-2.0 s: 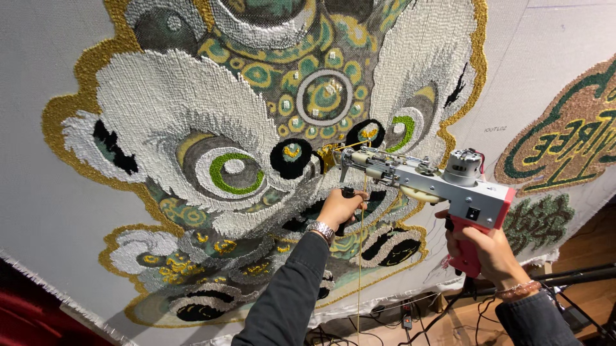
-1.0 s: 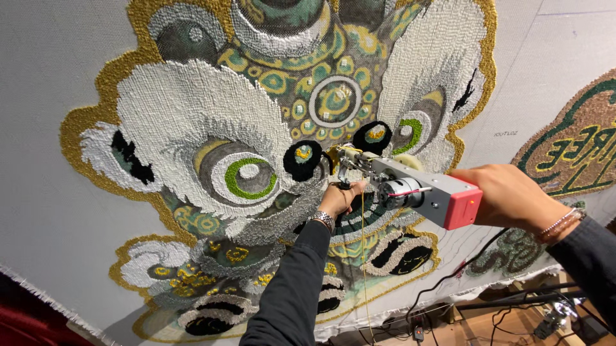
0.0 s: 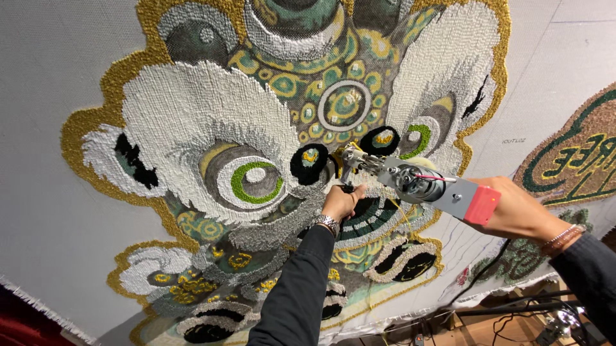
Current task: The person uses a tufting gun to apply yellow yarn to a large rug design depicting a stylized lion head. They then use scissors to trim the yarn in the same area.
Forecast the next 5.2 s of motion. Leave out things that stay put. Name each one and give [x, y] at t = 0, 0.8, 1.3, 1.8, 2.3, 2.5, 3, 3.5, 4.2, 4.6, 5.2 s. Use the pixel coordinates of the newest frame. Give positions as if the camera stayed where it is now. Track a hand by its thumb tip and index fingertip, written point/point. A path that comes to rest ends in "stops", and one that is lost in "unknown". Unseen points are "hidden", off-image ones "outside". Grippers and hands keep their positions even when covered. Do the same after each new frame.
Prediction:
tufting gun with pink handle: [424, 185] [426, 197] [427, 197] [425, 202] [427, 204] [442, 205] [463, 223] [471, 220] [461, 235] stops
left hand: [366, 185]/[362, 199] [360, 191]/[351, 205] [358, 189]/[350, 205] [357, 189]/[344, 203] [356, 195]/[345, 208] [368, 200]/[364, 195] [388, 211]/[388, 207] [394, 217]/[395, 211] [335, 158]/[338, 150] [334, 155]/[338, 151] [345, 176]/[336, 167]
right hand: [460, 211]/[462, 198] [442, 237]/[434, 228] [433, 242]/[431, 242] [425, 241]/[415, 243] [424, 250]/[406, 240] [451, 256]/[428, 246] [484, 278]/[454, 265] [488, 275]/[461, 264] [475, 292]/[450, 276] [473, 287]/[446, 271] [471, 292]/[445, 275]

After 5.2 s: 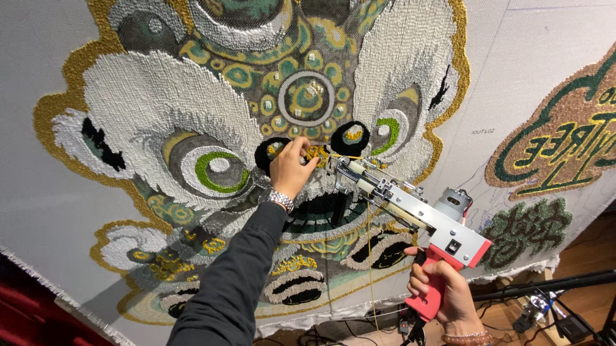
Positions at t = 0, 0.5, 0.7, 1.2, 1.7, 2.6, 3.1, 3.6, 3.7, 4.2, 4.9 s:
tufting gun with pink handle: [424, 213] [428, 215] [426, 214] [423, 211] [425, 207] [425, 202] [421, 197] [427, 199] [431, 202] [428, 198] [425, 194]
left hand: [317, 158]/[308, 149] [317, 152]/[313, 156] [317, 160]/[313, 164] [338, 193]/[324, 191] [365, 203]/[363, 196] [361, 207]/[360, 207] [361, 202]/[357, 199] [363, 201]/[361, 202] [364, 203]/[362, 206] [366, 201]/[360, 203] [365, 198]/[357, 201]
right hand: [429, 267]/[408, 252] [433, 268]/[413, 253] [432, 267]/[412, 252] [432, 264]/[409, 252] [436, 261]/[413, 249] [435, 253]/[414, 242] [428, 245]/[408, 237] [443, 249]/[419, 239] [446, 253]/[422, 242] [441, 248]/[420, 239] [437, 245]/[414, 234]

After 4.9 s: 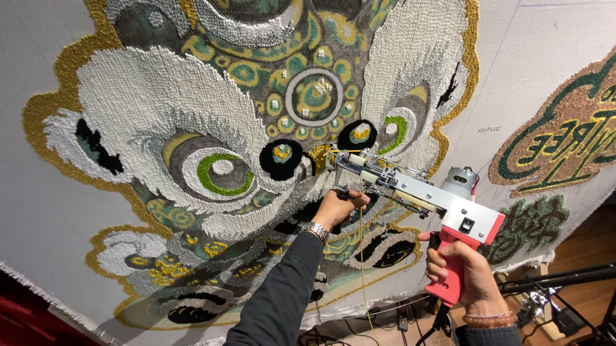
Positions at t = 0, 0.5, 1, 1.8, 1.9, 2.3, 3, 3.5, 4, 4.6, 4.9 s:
tufting gun with pink handle: [430, 195] [423, 195] [440, 197] [435, 193] [434, 192] [435, 193] [433, 189] [424, 185] [400, 189] [385, 197] [386, 197]
left hand: [368, 200]/[359, 202] [363, 196]/[359, 198] [371, 202]/[370, 205] [364, 199]/[361, 202] [365, 200]/[362, 203] [365, 201]/[364, 204] [363, 200]/[361, 202] [357, 194]/[358, 198] [340, 184]/[340, 189] [320, 179]/[306, 181] [319, 179]/[306, 181]
right hand: [445, 248]/[421, 237] [431, 243]/[421, 237] [460, 250]/[434, 238] [451, 245]/[428, 231] [451, 244]/[427, 231] [452, 245]/[429, 232] [453, 239]/[428, 228] [441, 235]/[418, 223] [405, 237]/[396, 230] [377, 237]/[370, 235] [376, 241]/[369, 234]

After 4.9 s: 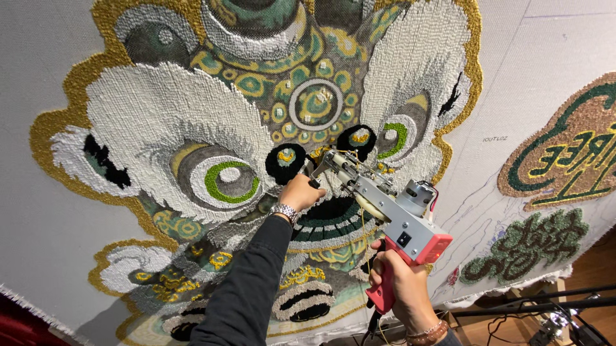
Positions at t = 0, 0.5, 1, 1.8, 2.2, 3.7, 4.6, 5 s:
tufting gun with pink handle: [392, 210] [393, 206] [392, 205] [390, 200] [391, 203] [442, 220] [391, 240] [401, 246]
left hand: [326, 192]/[312, 194] [327, 190]/[315, 193] [338, 190]/[329, 197] [344, 187]/[337, 195] [348, 190]/[336, 198] [373, 226]/[376, 229] [334, 255]/[338, 257] [344, 259]/[348, 261]
right hand: [383, 253]/[375, 247] [385, 252]/[378, 246] [395, 254]/[394, 250] [405, 252]/[406, 222] [406, 256]/[407, 226] [465, 259]/[456, 264] [425, 253]/[424, 263] [453, 251]/[431, 267]

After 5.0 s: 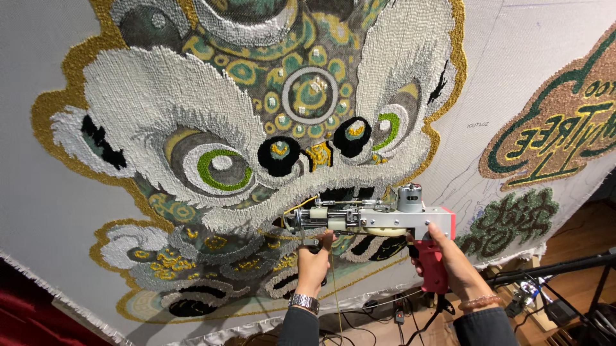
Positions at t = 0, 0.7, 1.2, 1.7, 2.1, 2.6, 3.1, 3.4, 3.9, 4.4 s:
tufting gun with pink handle: [385, 221] [395, 235] [425, 250] [481, 263] [516, 278] [529, 324] outside [509, 329] [508, 324] [507, 331]
left hand: [331, 234]/[335, 236] [340, 235]/[340, 236] [375, 239]/[371, 239] [444, 226]/[442, 223] [510, 233]/[508, 229] [555, 267]/[551, 255] [574, 285]/[583, 277] [563, 275]/[575, 273] [562, 268]/[568, 277] [565, 272]/[570, 281]
right hand: [433, 225]/[412, 241] [445, 236]/[445, 206] [474, 267]/[473, 239] [547, 256]/[557, 211] [589, 288]/[585, 269] [603, 327]/[595, 317] outside/[612, 342] [567, 325]/[587, 330] [559, 312]/[573, 318] [555, 310]/[564, 315]

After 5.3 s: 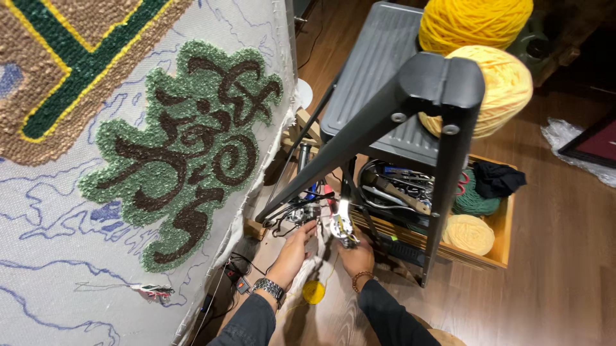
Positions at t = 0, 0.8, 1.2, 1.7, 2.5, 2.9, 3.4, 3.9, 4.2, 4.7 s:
tufting gun with pink handle: [342, 221] [315, 236] [315, 236] [315, 236] [315, 236] [315, 236] hidden hidden hidden hidden
small silver scissors: hidden [393, 197] [401, 231] outside outside outside hidden hidden hidden hidden
left hand: [303, 234]/[315, 224] [312, 229]/[317, 230] [290, 262]/[293, 258] outside outside outside unknown
right hand: [338, 244]/[346, 233] [384, 212]/[387, 208] [435, 216]/[428, 216] [163, 336]/[157, 321] outside outside unknown

